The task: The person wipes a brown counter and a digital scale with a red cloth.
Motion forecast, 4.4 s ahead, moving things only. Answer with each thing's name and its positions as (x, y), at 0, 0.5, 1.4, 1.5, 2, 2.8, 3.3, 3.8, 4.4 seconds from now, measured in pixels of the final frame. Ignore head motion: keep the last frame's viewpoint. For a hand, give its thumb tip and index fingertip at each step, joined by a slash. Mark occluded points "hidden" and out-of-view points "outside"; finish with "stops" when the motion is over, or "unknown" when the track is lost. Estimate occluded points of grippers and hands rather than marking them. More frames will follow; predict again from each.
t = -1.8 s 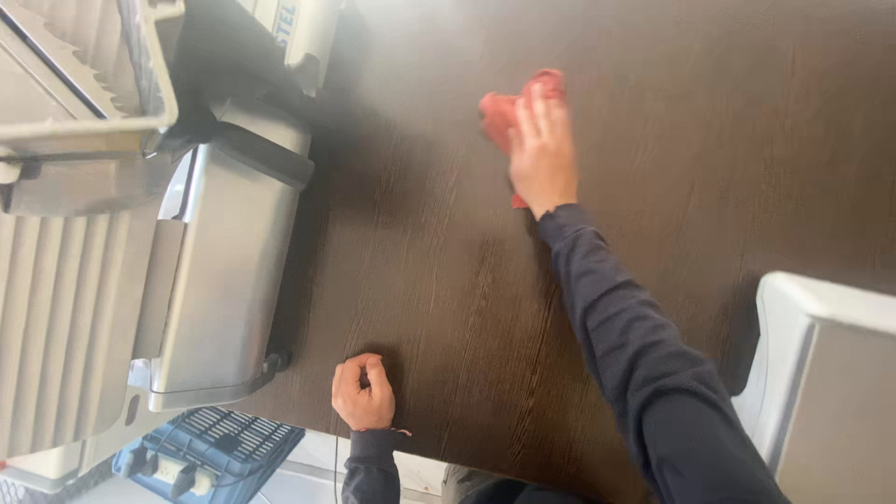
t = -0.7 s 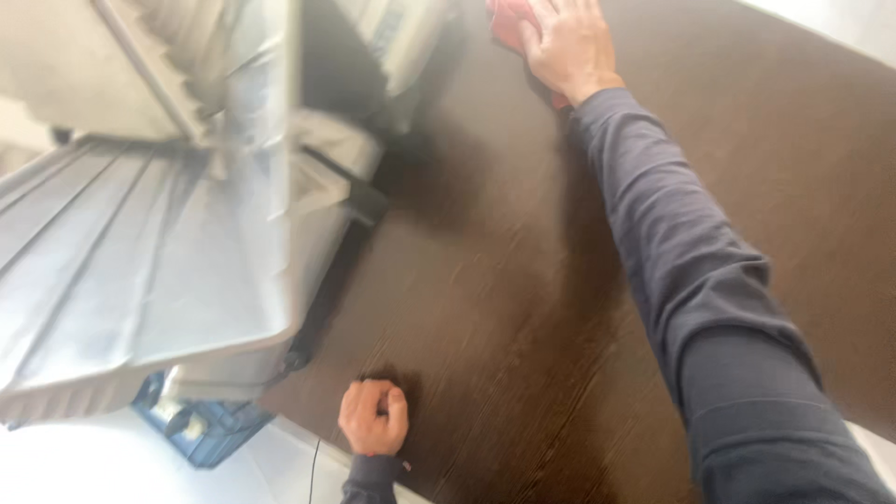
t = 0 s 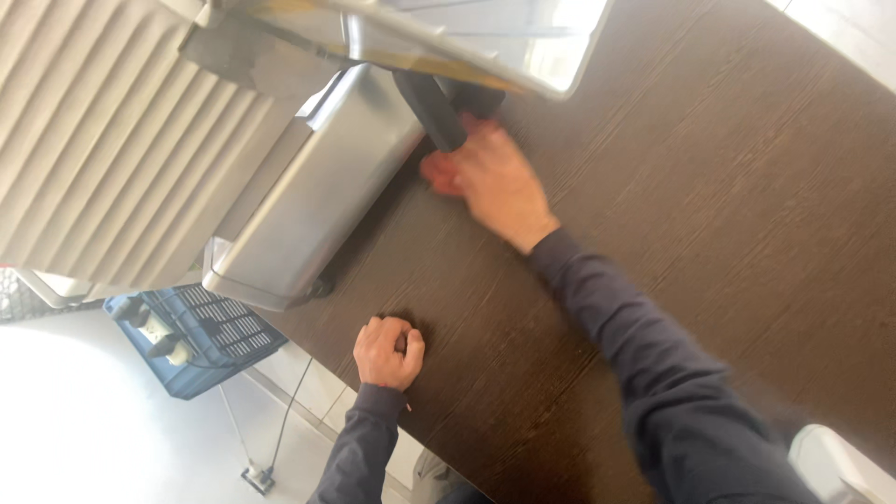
red cloth: (454, 162) (432, 173) (292, 385) (338, 353) (265, 298) (480, 349) (403, 384) (574, 335) (717, 352)
left hand: (418, 329)/(410, 337) (428, 332)/(422, 339) outside outside (264, 500)/outside (316, 435)/(321, 452) (364, 431)/(361, 447) (456, 335)/(464, 329) (478, 232)/(483, 213)
right hand: (449, 173)/(451, 157) (416, 169)/(422, 147) (293, 410)/(276, 406) (330, 369)/(321, 344) (259, 309)/(243, 290) (470, 366)/(467, 341) (388, 410)/(403, 380) (541, 328)/(595, 315) (687, 335)/(746, 332)

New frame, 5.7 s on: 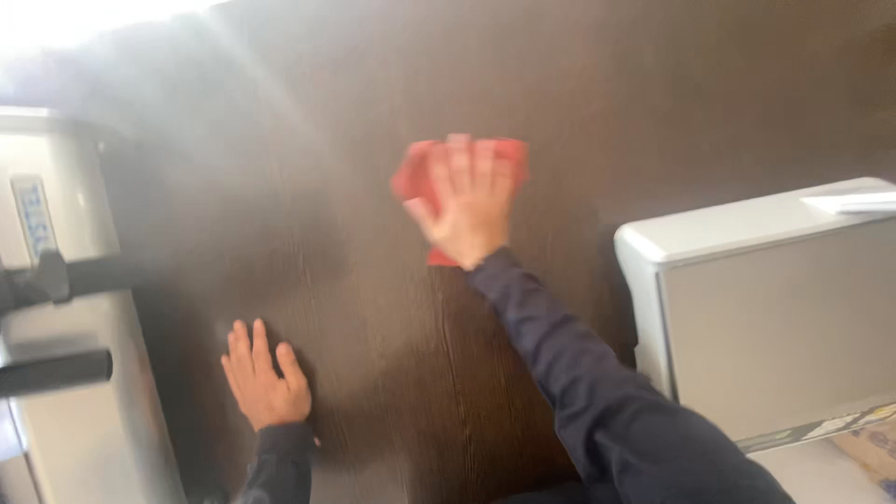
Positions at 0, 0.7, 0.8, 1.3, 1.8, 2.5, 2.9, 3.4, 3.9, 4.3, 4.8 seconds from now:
red cloth: (456, 179) outside outside (414, 136) (493, 6) (236, 162) (200, 77) (286, 219) (481, 12) (243, 151) (490, 222)
left hand: (282, 349)/(259, 326) (287, 350)/(260, 330) (288, 352)/(261, 332) (287, 356)/(260, 332) (292, 354)/(265, 331) stops
right hand: (407, 209)/(431, 149) outside outside (369, 163)/(382, 102) (447, 14)/outside (230, 194)/(195, 164) (205, 127)/(163, 98) (295, 260)/(257, 229) (431, 27)/outside (233, 187)/(217, 131) (452, 239)/(454, 199)

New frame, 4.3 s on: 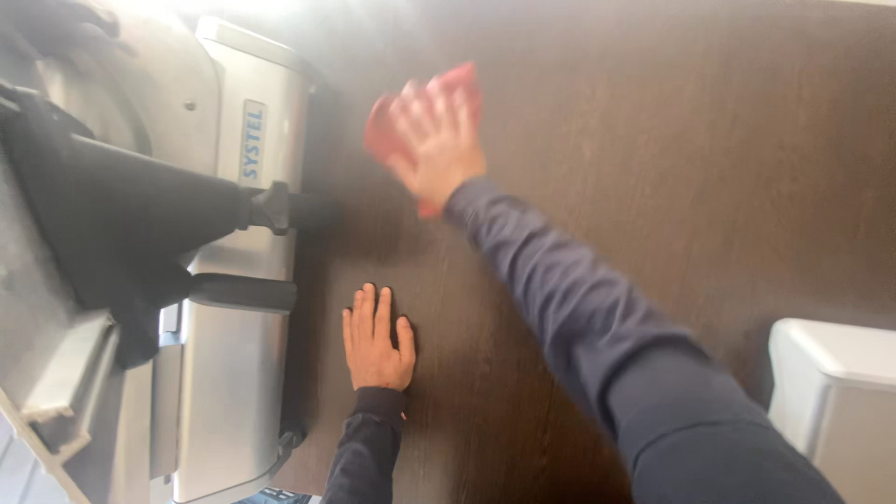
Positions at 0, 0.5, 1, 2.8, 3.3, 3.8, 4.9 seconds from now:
red cloth: (423, 123) (637, 267) (545, 125) (837, 86) (667, 135) (715, 56) (587, 204)
right hand: (402, 154)/(408, 98) (589, 269)/(607, 232) (508, 142)/(543, 91) (771, 68)/(848, 35) (619, 165)/(641, 103) (666, 59)/(713, 28) (541, 201)/(570, 166)

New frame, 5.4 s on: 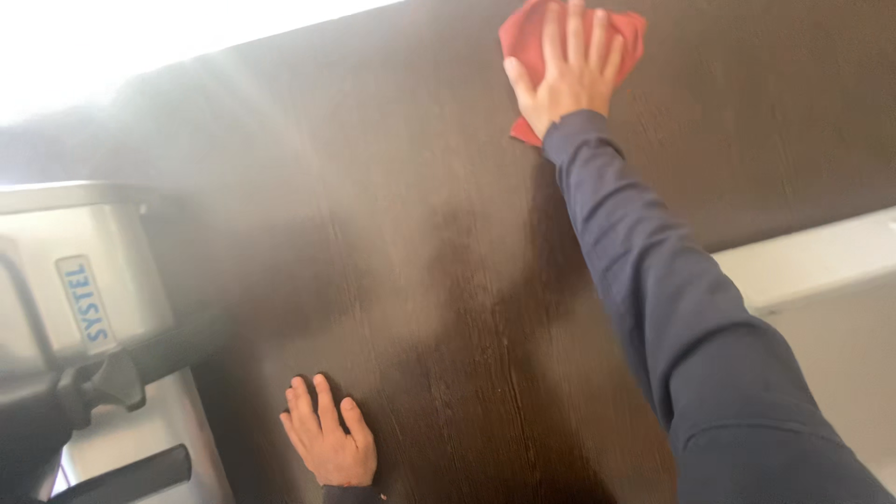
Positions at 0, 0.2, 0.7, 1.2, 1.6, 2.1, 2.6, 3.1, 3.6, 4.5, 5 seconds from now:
red cloth: (570, 53) (526, 89) (414, 181) (411, 88) (317, 166) (383, 152) (253, 129) (354, 125) (266, 168) (259, 264) (347, 353)
left hand: (345, 400)/(316, 378) (344, 398)/(317, 376) (346, 403)/(320, 380) (356, 399)/(323, 375) (353, 401)/(325, 377) (351, 401)/(320, 378) (356, 401)/(324, 379) (352, 405)/(322, 383) (357, 403)/(324, 379) (381, 459)/(356, 435) (379, 426)/(365, 408)

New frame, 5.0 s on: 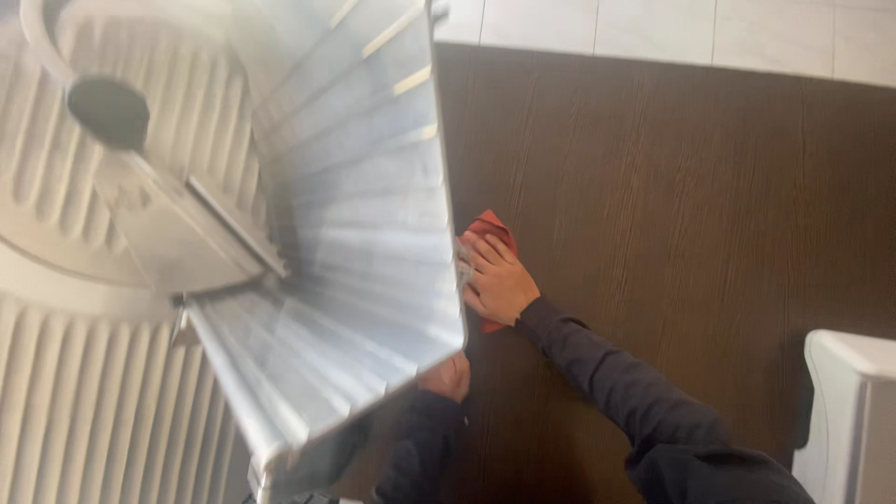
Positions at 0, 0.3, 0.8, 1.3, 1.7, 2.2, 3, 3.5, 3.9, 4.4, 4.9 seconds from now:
red cloth: (486, 252) (458, 302) (536, 266) (642, 387) (525, 283) (527, 395) (452, 425) (673, 440) (533, 366) (654, 453) (549, 300)
left hand: (455, 342)/(447, 325) (414, 335)/(421, 321) (394, 440)/(398, 425) (403, 438)/(413, 428) (421, 430)/(419, 420) (405, 440)/(395, 448) (390, 449)/(391, 457) (391, 432)/(387, 449) (387, 435)/(384, 451) (386, 430)/(384, 449) (385, 438)/(383, 449)
right hand: (460, 292)/(451, 267) (438, 326)/(431, 290) (500, 286)/(511, 241) (590, 391)/(616, 351) (489, 284)/(511, 254) (485, 402)/(502, 360) (417, 435)/(436, 395) (624, 411)/(672, 397) (500, 365)/(525, 337) (615, 432)/(652, 413) (561, 299)/(590, 284)

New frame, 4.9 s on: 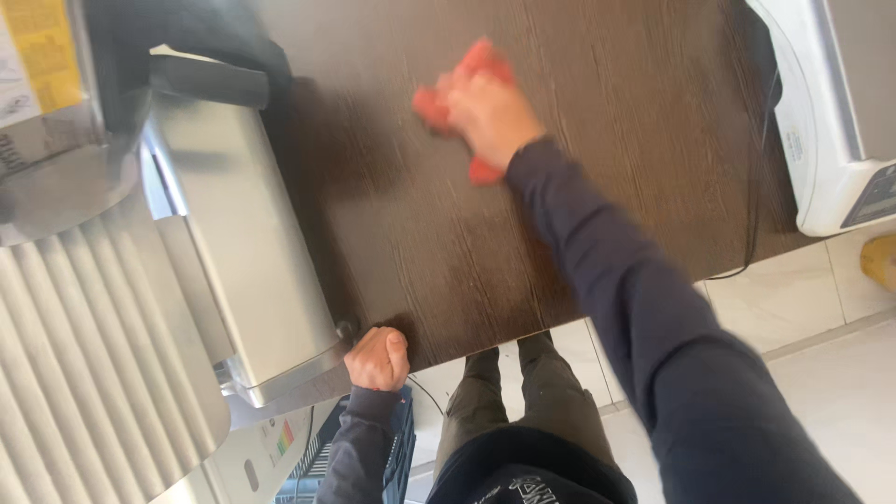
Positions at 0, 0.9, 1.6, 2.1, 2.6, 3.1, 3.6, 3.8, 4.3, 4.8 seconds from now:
red cloth: (466, 101) (711, 183) outside (389, 82) (406, 282) (346, 176) (398, 364) (351, 393) (269, 406) (164, 428)
left hand: (388, 337)/(399, 354) (383, 336)/(399, 352) (396, 328)/(400, 348) (398, 333)/(389, 349) (375, 344)/(383, 341) (325, 381)/(352, 384) (271, 380)/(255, 382) (265, 362)/(251, 364) (234, 440)/(227, 435) (152, 485)/(148, 468)
right hand: (478, 94)/(494, 52) (689, 175)/(711, 142) outside (368, 108)/(353, 72) (397, 304)/(373, 290) (332, 214)/(318, 201) (406, 387)/(376, 387) (358, 418)/(333, 418) (274, 428)/(251, 430) (163, 439)/(136, 442)

